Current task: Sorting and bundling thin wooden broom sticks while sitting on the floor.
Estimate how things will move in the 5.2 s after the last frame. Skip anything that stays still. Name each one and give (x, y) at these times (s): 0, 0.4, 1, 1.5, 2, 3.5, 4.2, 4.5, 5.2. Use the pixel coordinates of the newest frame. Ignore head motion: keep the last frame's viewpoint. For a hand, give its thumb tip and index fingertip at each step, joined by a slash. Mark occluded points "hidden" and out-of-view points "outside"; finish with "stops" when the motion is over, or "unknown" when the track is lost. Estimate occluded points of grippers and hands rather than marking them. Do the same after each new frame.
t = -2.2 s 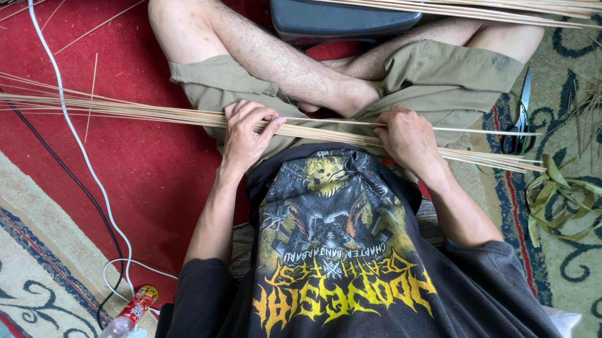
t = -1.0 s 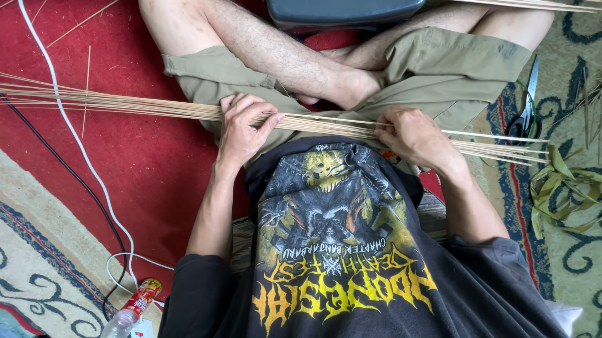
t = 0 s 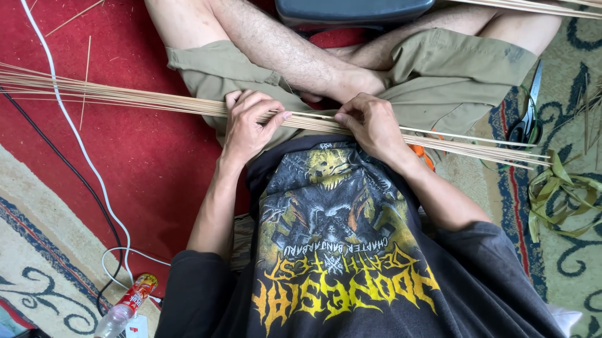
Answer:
left hand: (290, 112)/(284, 112) (291, 114)/(284, 113) (292, 114)/(291, 115) (283, 96)/(283, 98) (306, 98)/(307, 99) (374, 85)/(371, 42) (350, 63)/(345, 19) (340, 52)/(334, 7) outside
right hand: (336, 116)/(340, 115) (364, 94)/(365, 104) (348, 124)/(348, 120) (344, 125)/(344, 119) (344, 128)/(344, 122) (480, 12)/(480, 19) outside (392, 19)/outside (405, 5)/outside

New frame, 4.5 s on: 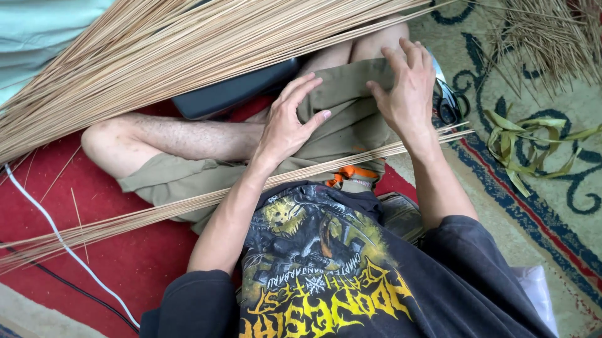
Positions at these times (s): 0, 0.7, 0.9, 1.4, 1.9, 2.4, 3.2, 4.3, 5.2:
small bundle of thin wooden sticks: (263, 183) (263, 183) (263, 183) (263, 183) (263, 183) (263, 183) (263, 183) (297, 173) (299, 174)
thin wooden broom stick: hidden hidden hidden hidden hidden (305, 65) (296, 126) (297, 162) hidden
left hand: (329, 112)/(321, 80) (267, 65)/(276, 43) (267, 60)/(275, 49) (271, 55)/(273, 51) (271, 60)/(272, 55) (273, 68)/(274, 63) (275, 129)/(273, 125) (290, 162)/(291, 160) (300, 177)/(293, 169)
right hand: (370, 85)/(385, 50) (379, 74)/(377, 53) (395, 72)/(382, 56) (396, 71)/(385, 59) (390, 63)/(387, 67) (400, 73)/(392, 73) (384, 129)/(386, 129) (378, 177)/(375, 174) (371, 186)/(371, 179)

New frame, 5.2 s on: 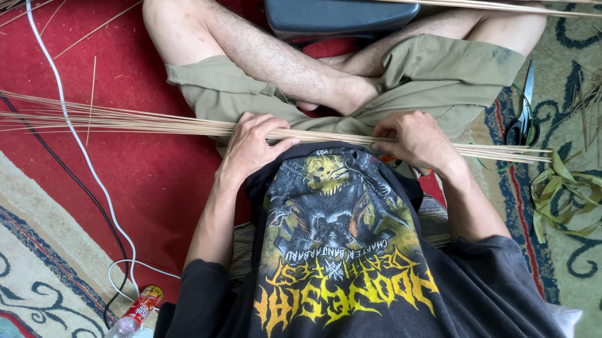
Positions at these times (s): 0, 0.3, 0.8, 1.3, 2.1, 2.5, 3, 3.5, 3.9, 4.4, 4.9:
left hand: (296, 139)/(288, 130) (295, 139)/(287, 132) (297, 141)/(289, 134) (297, 143)/(287, 137) (295, 83)/(291, 71) (294, 22)/(285, 8) outside outside outside outside outside
right hand: (376, 148)/(375, 140) (374, 145)/(375, 141) (374, 143)/(374, 142) (373, 144)/(376, 143) (373, 98)/(378, 87) (379, 41)/(386, 31) (393, 4)/outside outside outside stops

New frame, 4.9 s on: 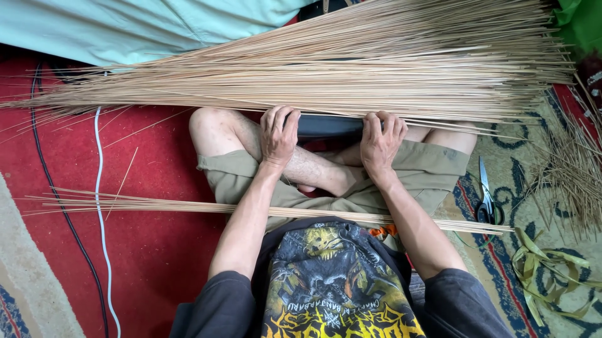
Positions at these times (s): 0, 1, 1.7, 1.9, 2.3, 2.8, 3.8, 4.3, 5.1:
thin wooden broom stick: (310, 113) (306, 122) (280, 138) (279, 142) (275, 151) (258, 165) (270, 191) (271, 198) (265, 202)
left hand: (298, 114)/(298, 111) (298, 124)/(299, 120) (297, 142)/(297, 138) (296, 145)/(297, 142) (295, 154)/(297, 151) (290, 168)/(292, 164) (297, 193)/(296, 191) (302, 202)/(300, 200) (304, 199)/(299, 198)
right hand: (366, 118)/(368, 118) (366, 127)/(368, 126) (367, 142)/(371, 141) (367, 147)/(369, 145) (367, 157)/(370, 155) (361, 172)/(365, 170) (366, 199)/(368, 199) (369, 206)/(372, 211) (365, 203)/(367, 202)

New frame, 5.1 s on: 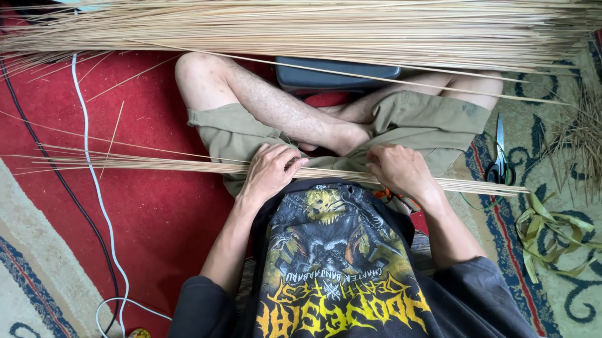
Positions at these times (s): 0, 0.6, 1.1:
left hand: (306, 160)/(300, 159) (292, 107)/(290, 95) (273, 78)/(281, 68)
right hand: (371, 166)/(373, 164) (383, 109)/(389, 94) (392, 91)/(390, 84)

